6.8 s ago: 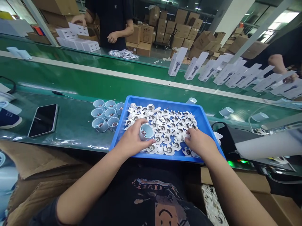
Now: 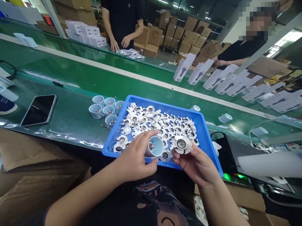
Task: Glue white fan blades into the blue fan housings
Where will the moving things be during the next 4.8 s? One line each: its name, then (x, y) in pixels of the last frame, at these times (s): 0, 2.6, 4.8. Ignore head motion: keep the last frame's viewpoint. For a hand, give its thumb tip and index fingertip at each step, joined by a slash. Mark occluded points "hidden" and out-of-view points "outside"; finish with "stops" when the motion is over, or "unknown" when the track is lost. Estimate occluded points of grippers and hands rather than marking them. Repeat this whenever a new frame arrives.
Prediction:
light blue fan housing: (96, 110) (94, 112) (144, 130)
left hand: (154, 157)/(158, 133) (92, 120)/(91, 108) (148, 133)/(144, 122)

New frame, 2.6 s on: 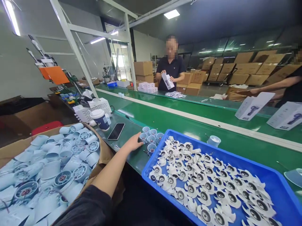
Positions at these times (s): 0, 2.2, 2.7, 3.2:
light blue fan housing: (143, 137) (180, 165) (178, 166) (178, 167)
left hand: (140, 143)/(141, 134) (184, 170)/(181, 156) (184, 176)/(183, 160) (184, 177)/(184, 161)

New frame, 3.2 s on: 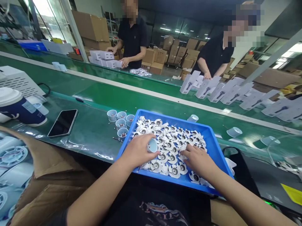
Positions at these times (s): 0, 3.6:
right hand: (186, 158)/(180, 155) outside

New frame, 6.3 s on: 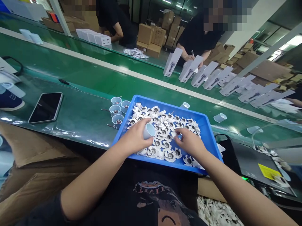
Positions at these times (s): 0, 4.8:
light blue fan housing: (118, 121) (229, 185)
left hand: (152, 137)/(152, 120) (254, 214)/(229, 175)

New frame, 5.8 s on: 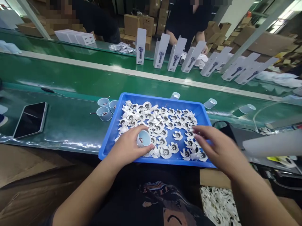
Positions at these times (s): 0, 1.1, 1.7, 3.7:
light blue fan housing: (144, 139) (148, 144) (140, 133) hidden
left hand: (151, 144)/(148, 129) (155, 152)/(152, 134) (144, 139)/(141, 121) (139, 94)/(140, 79)
right hand: (191, 137)/(191, 130) (181, 145)/(176, 138) (166, 147)/(166, 141) unknown

